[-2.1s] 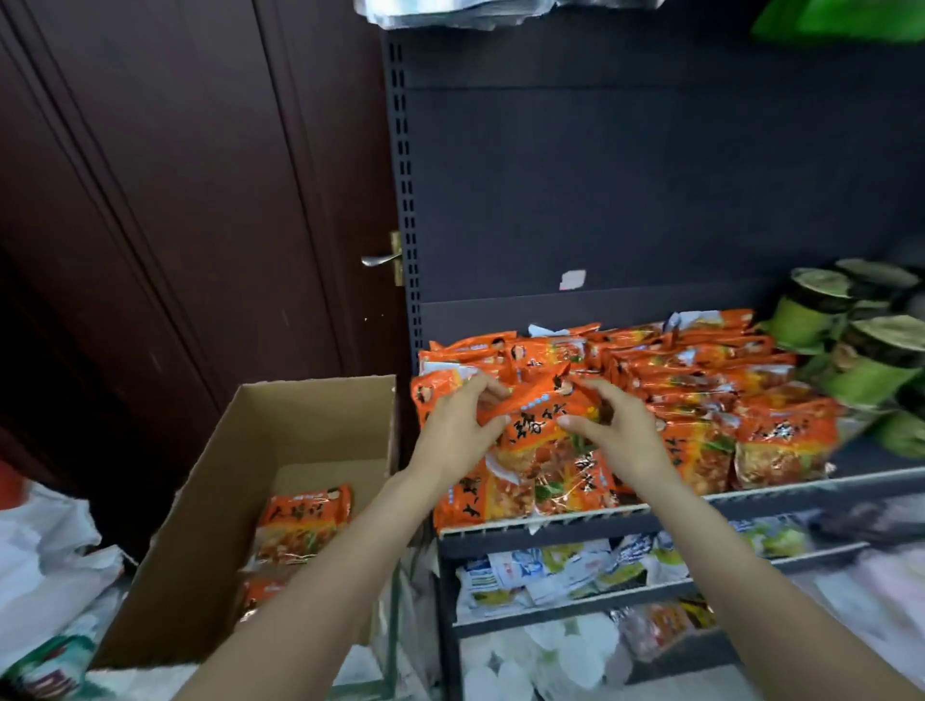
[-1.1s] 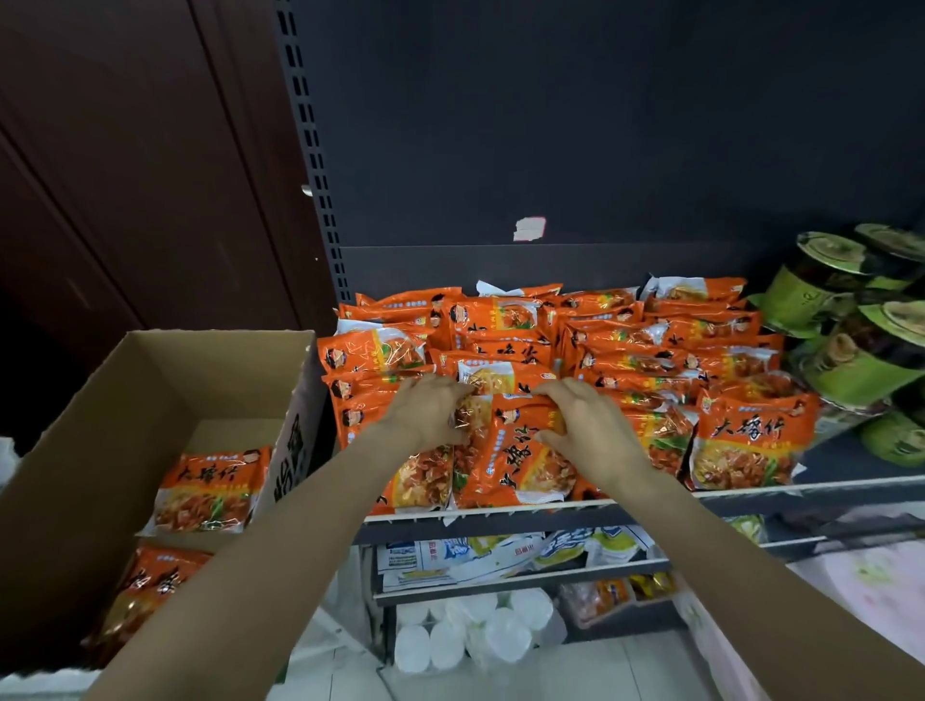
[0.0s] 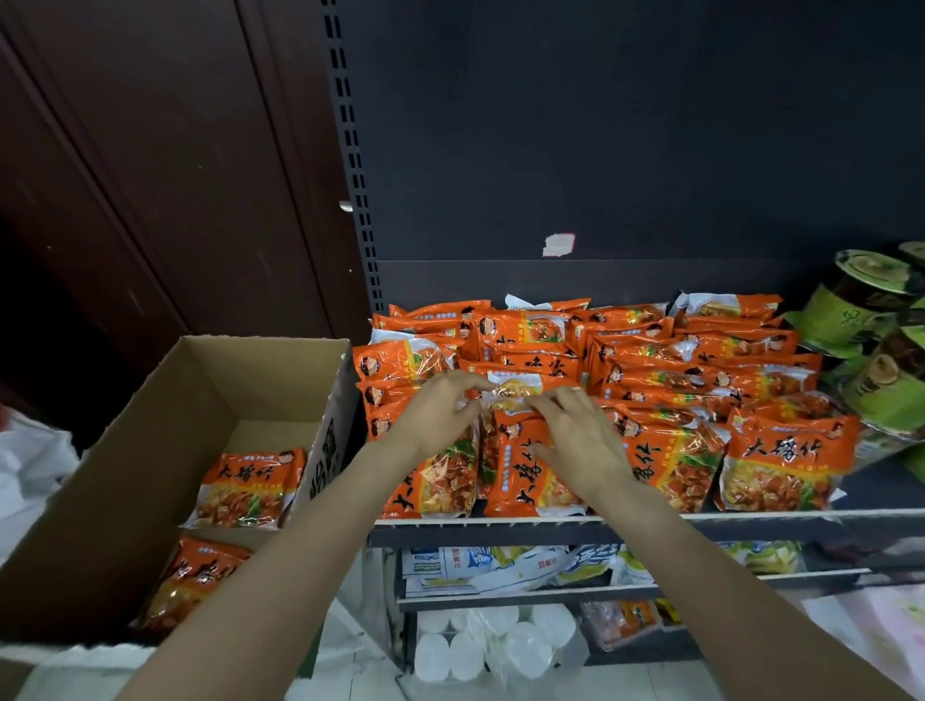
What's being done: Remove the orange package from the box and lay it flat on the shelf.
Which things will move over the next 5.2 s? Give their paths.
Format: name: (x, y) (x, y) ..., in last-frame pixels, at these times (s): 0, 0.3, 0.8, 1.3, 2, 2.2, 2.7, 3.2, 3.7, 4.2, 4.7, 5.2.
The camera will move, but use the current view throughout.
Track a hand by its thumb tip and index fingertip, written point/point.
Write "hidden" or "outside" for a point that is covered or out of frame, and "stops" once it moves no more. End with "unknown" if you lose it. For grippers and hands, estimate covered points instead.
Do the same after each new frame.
orange snack package: (249, 489) (249, 489) (249, 489) (252, 487) (253, 489) (265, 480) (243, 448) (372, 374) (596, 315) (574, 310) (537, 325) (542, 339)
left hand: (485, 399)/(495, 385) (370, 414)/(376, 396) (258, 474)/(268, 450) (269, 526)/(289, 475) (272, 513)/(285, 501) (292, 497)/(295, 488) (233, 415)/(232, 413) (379, 321)/(379, 317) (493, 356)/(504, 346) (481, 372)/(491, 358) (489, 370)/(505, 376) (491, 375)/(507, 374)
right hand: (526, 440)/(522, 389) (400, 433)/(388, 402) (286, 467)/(317, 416) (306, 468)/(325, 413) (299, 460)/(323, 396) (299, 462)/(322, 396) (253, 445)/(289, 383) (380, 367)/(374, 327) (622, 325)/(633, 286) (601, 316)/(607, 288) (576, 331)/(574, 300) (579, 324)/(566, 308)

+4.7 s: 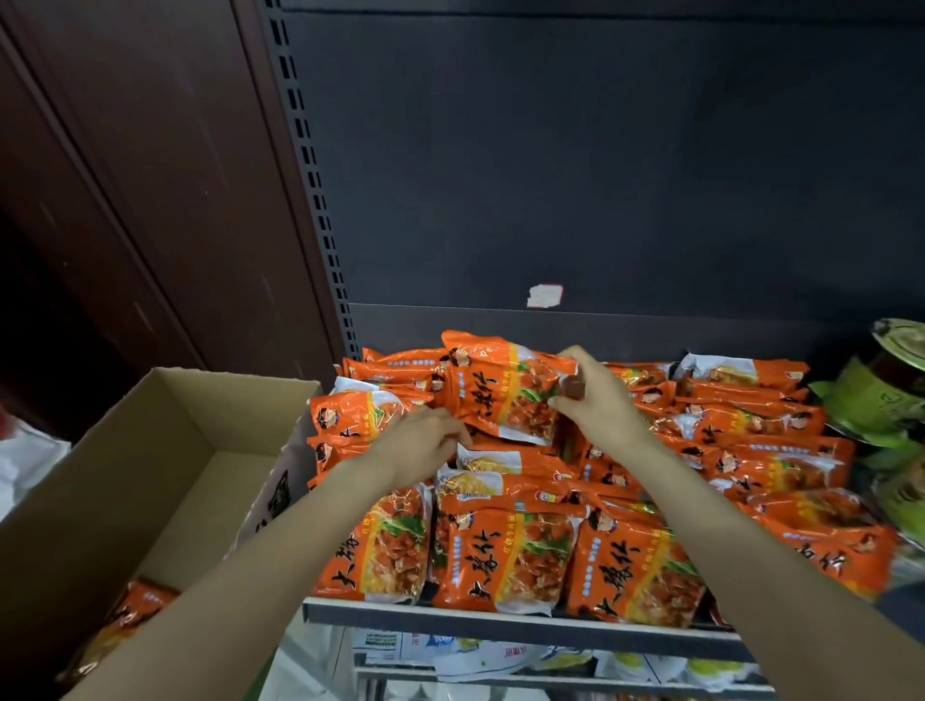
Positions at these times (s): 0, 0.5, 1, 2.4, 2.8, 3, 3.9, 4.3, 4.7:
orange snack package: (506, 387) (510, 405) (500, 407) hidden hidden hidden (496, 414) stops
orange snack package: (123, 624) (123, 624) (123, 624) (123, 624) (118, 640) (127, 647) (240, 433) (591, 383) (681, 367)
left hand: (450, 434)/(470, 440) (450, 441)/(471, 439) (456, 447)/(470, 434) outside outside outside (226, 412)/(233, 346) (516, 384)/(517, 358) (599, 415)/(599, 402)
right hand: (548, 398)/(547, 363) (551, 393)/(539, 372) (536, 407)/(526, 394) (143, 591)/(171, 552) (120, 617)/(166, 579) (126, 629)/(158, 613) (294, 418)/(295, 409) (631, 364)/(634, 349) (720, 363)/(725, 340)

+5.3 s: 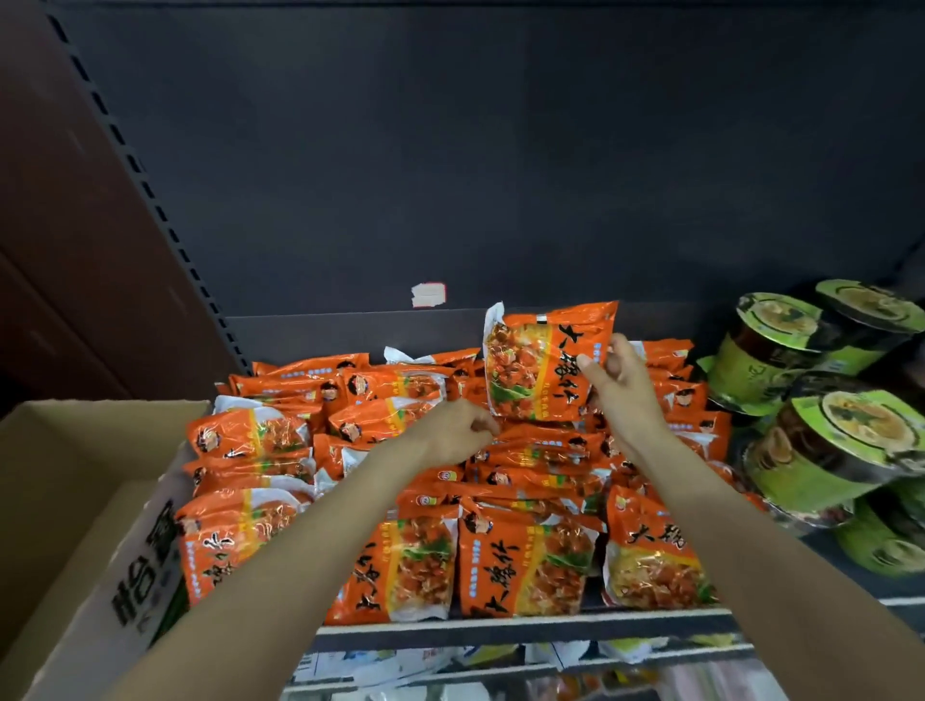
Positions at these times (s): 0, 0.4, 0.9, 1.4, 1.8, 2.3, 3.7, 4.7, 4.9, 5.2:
orange snack package: (546, 361) (535, 402) (527, 414) (524, 422) stops
orange snack package: (238, 538) (238, 538) (238, 538) (238, 538) (253, 559) (255, 517) (233, 524) stops
orange snack package: hidden hidden hidden hidden (250, 391) (250, 391) (272, 382) (266, 383) stops
left hand: (490, 430)/(500, 425) (481, 450)/(495, 440) (480, 444)/(488, 433) (231, 456)/(252, 439) (199, 577)/(220, 468) (224, 512)/(224, 444) (212, 392)/(223, 384) (228, 383)/(243, 345) (230, 385)/(250, 372) (216, 391)/(221, 371)
right hand: (578, 353)/(578, 333) (566, 404)/(568, 364) (567, 412)/(561, 384) (331, 439)/(330, 400) (230, 556)/(256, 459) (265, 504)/(261, 445) (293, 392)/(338, 402) (296, 372)/(289, 373) (295, 373)/(292, 360) (313, 357)/(309, 368)

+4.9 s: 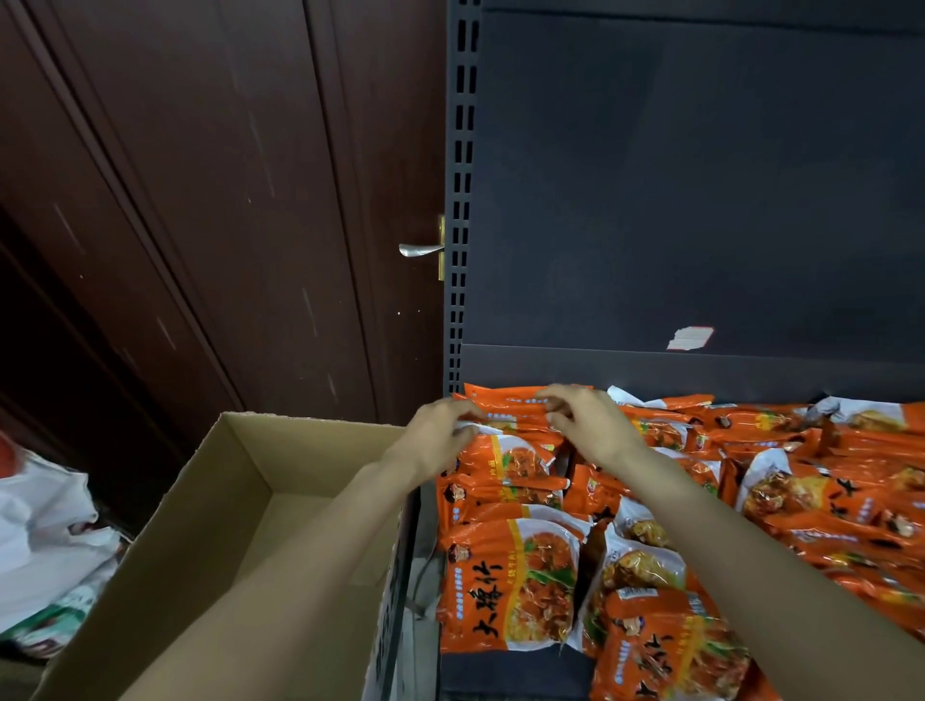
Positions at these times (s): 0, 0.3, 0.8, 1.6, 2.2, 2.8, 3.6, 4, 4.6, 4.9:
orange snack package: (506, 419) (502, 423) (496, 423) (484, 424) (509, 420) (496, 420) (501, 422) (488, 421) (507, 421) (507, 421)
left hand: (476, 422)/(486, 407) (456, 426)/(451, 402) (453, 429)/(452, 414) (455, 414)/(465, 410) (457, 414)/(459, 398) (454, 398)/(464, 391) (468, 430)/(470, 427) (473, 429)/(472, 410) (443, 431)/(454, 416) (428, 453)/(437, 450)
right hand: (545, 414)/(531, 397) (564, 398)/(557, 409) (527, 405)/(525, 387) (487, 418)/(478, 395) (537, 424)/(533, 417) (528, 428)/(512, 400) (529, 437)/(526, 423) (509, 423)/(494, 416) (545, 425)/(532, 407) (517, 453)/(507, 432)

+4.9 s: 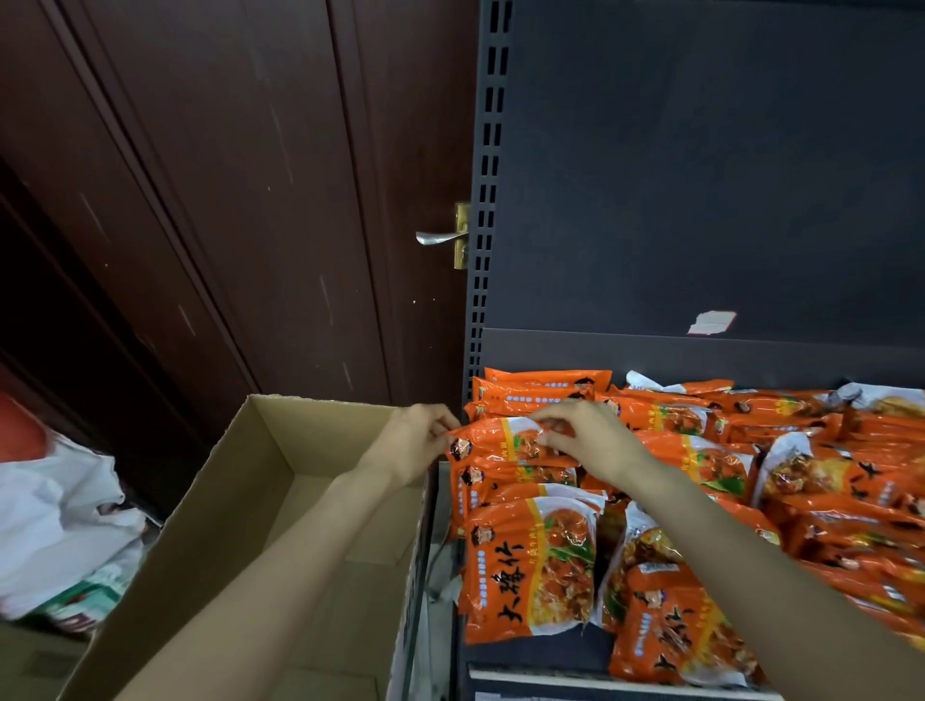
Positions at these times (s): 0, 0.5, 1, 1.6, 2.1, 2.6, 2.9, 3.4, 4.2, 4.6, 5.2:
orange snack package: (530, 567) (530, 567) (530, 567) (530, 567) (530, 567) (530, 567) (530, 567) (538, 560) (523, 568) (519, 542) (515, 555)
left hand: (451, 433)/(460, 431) (494, 412)/(493, 394) (488, 424)/(502, 416) (468, 458)/(476, 460) (474, 482)/(480, 475) (471, 448)/(483, 447) (477, 510)/(479, 487) (470, 533)/(477, 499) (503, 577)/(506, 485) (456, 514)/(498, 463) (474, 547)/(492, 452)
right hand: (539, 433)/(529, 414) (578, 435)/(558, 421) (561, 427)/(554, 366) (539, 463)/(532, 438) (566, 456)/(592, 466) (576, 463)/(562, 452) (543, 496)/(535, 459) (599, 520)/(579, 526) (545, 529)/(557, 531) (561, 525)/(563, 447) (546, 560)/(549, 481)

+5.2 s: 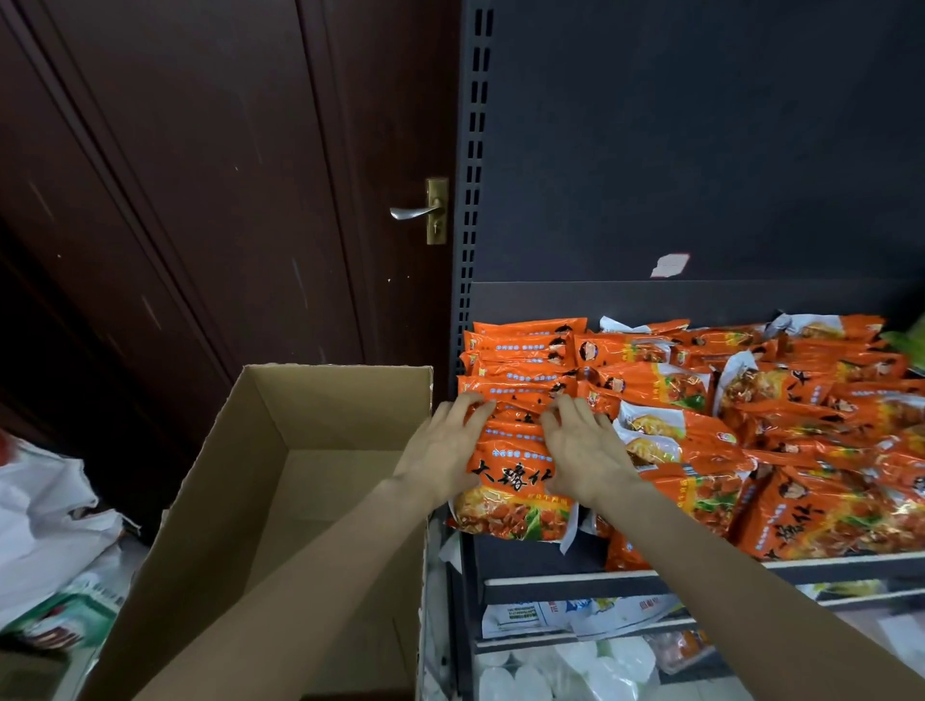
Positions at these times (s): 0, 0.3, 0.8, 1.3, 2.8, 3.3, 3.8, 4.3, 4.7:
orange snack package: (515, 487) (520, 461) (528, 468) (535, 473) stops
orange snack package: (515, 387) (520, 380) (524, 380) (523, 375) (525, 370) (535, 367) hidden hidden hidden
orange snack package: (515, 415) (519, 407) (529, 406) (527, 401) (527, 398) (542, 398) hidden hidden hidden
left hand: (481, 475)/(490, 390) (492, 453)/(500, 378) (500, 465)/(481, 368) (517, 453)/(490, 370) (505, 372)/(510, 351) (527, 384)/(521, 355) (590, 349)/(596, 315) (592, 358)/(603, 359) (595, 345)/(599, 332)
right hand: (546, 479)/(543, 412) (555, 448)/(547, 390) (560, 458)/(581, 363) (550, 460)/(548, 359) (532, 392)/(541, 338) (558, 375)/(561, 334) (660, 353)/(656, 319) (678, 329)/(661, 328) (671, 325)/(661, 327)

